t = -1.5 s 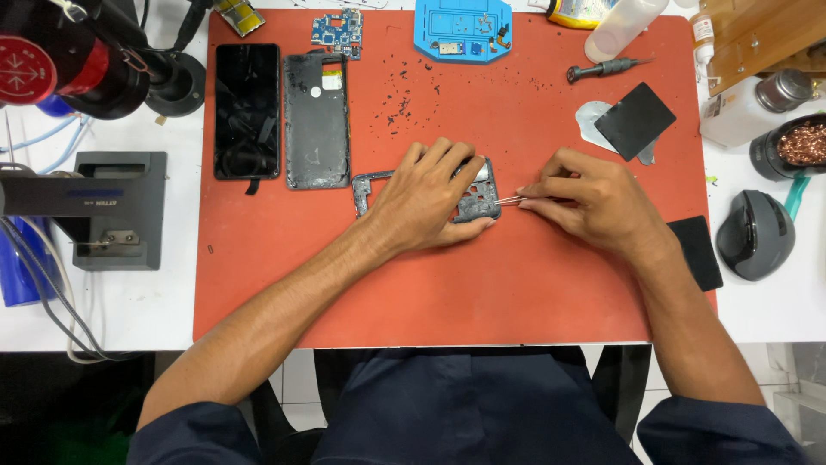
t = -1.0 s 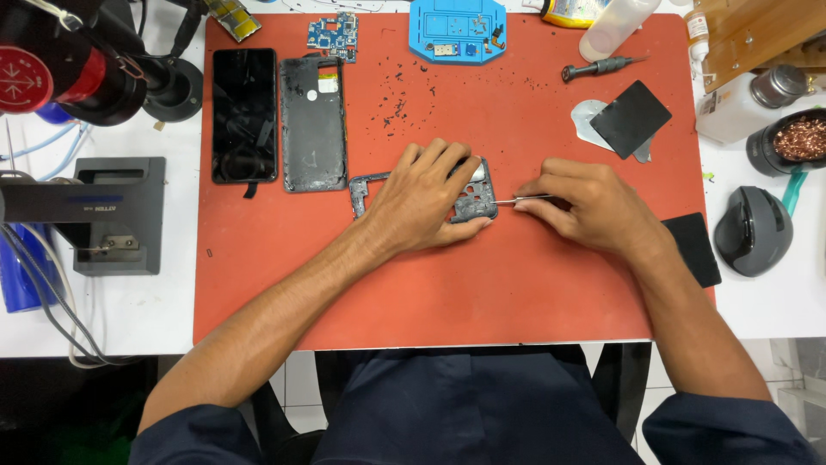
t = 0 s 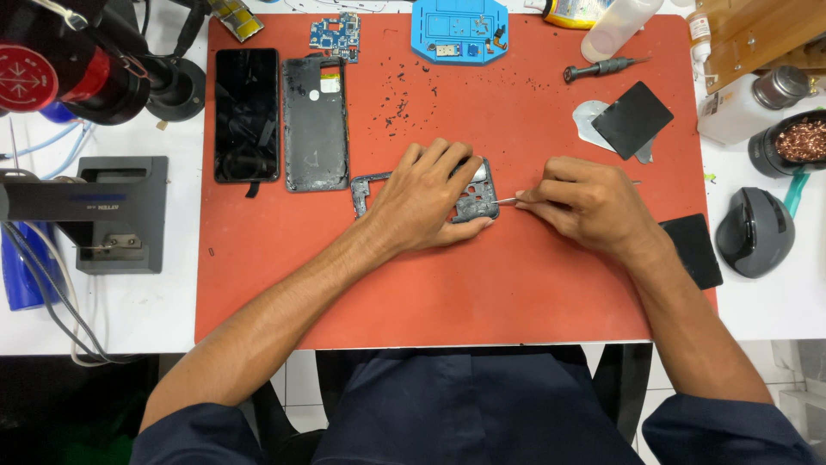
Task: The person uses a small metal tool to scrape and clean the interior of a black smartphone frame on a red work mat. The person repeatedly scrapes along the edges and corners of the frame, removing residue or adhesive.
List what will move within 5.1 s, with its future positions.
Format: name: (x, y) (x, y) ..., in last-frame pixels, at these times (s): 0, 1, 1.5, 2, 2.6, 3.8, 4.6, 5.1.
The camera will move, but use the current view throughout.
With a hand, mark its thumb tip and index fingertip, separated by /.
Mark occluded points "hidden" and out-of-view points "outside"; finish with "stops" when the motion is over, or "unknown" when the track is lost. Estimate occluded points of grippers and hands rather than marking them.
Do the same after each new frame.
metal tweezers: (515, 200) (529, 206) (527, 208) (526, 208) (532, 201) (527, 197) stops
right hand: (520, 198)/(533, 203) (523, 208)/(531, 209) (521, 209)/(530, 212) (518, 208)/(529, 211) (515, 204)/(517, 199) (512, 199)/(513, 196) (512, 202)/(516, 198) (516, 201)/(521, 197)

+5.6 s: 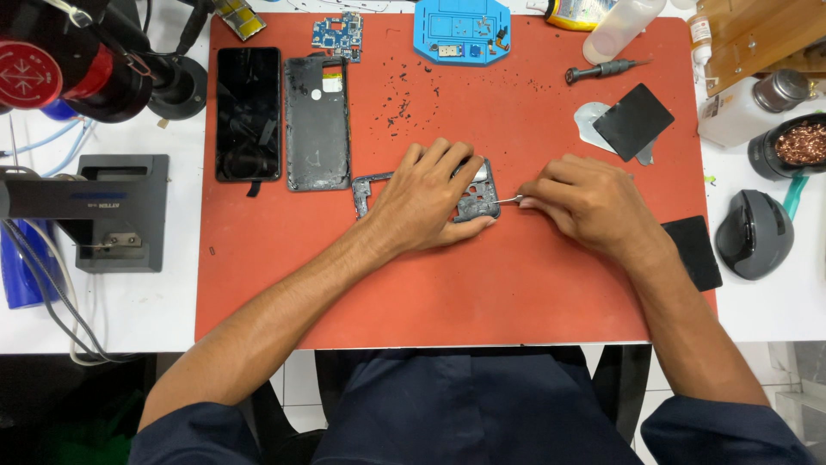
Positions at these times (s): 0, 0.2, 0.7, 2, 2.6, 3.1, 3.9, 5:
black smartphone frame: (427, 195) (427, 196) (428, 196) (427, 195) (426, 196) (427, 196) (423, 207) (435, 211)
left hand: (490, 221)/(479, 165) (489, 221)/(480, 166) (489, 221)/(480, 166) (488, 222)/(479, 166) (489, 221)/(479, 164) (489, 221)/(479, 164) (491, 213)/(466, 153) (500, 208)/(505, 185)
right hand: (521, 198)/(528, 198) (519, 197)/(519, 195) (524, 202)/(532, 202) (515, 212)/(526, 199) (515, 202)/(523, 192) (517, 203)/(529, 199) (517, 187)/(520, 183) (518, 202)/(531, 204)

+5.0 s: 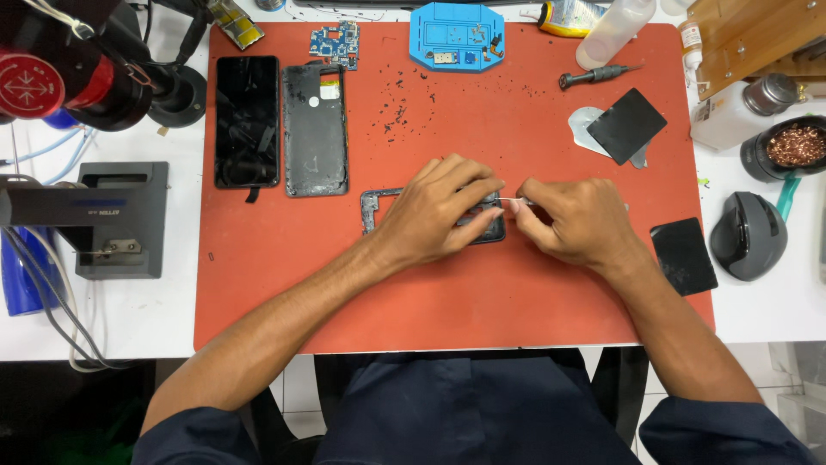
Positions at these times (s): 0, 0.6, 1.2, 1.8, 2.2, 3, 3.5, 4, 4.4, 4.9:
metal tweezers: (523, 200) (522, 221) (524, 201) (539, 163) (538, 182) (532, 201) (500, 197) (494, 196) (493, 195) (502, 190)
left hand: (497, 212)/(501, 189) (489, 217)/(487, 219) (476, 191)/(465, 201) (417, 125)/(407, 110) (485, 249)/(481, 185) (480, 214)/(454, 154) (482, 216)/(443, 168) (482, 215)/(443, 173) stops
right hand: (514, 206)/(527, 208) (505, 217)/(547, 229) (506, 204)/(546, 214) (546, 169)/(538, 166) (535, 187)/(530, 176) (521, 203)/(524, 198) (509, 200)/(507, 198) (502, 198)/(504, 199) (499, 199)/(498, 196) (505, 195)/(505, 189)

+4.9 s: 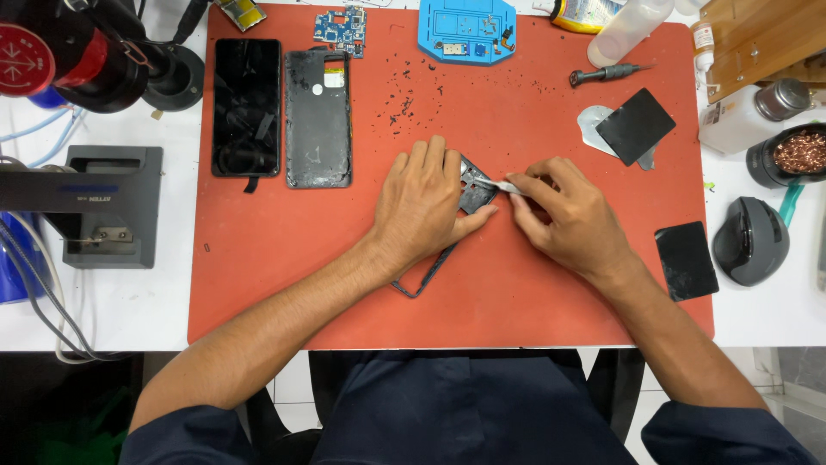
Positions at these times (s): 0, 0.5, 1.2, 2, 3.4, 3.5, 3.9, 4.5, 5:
right hand: (511, 193)/(512, 187) (511, 192)/(511, 186) (513, 189)/(511, 194) (514, 188)/(509, 188) (514, 186)/(513, 183) (516, 188)/(513, 189) (515, 185)/(518, 185) (523, 183)/(528, 183) (526, 181)/(529, 181)

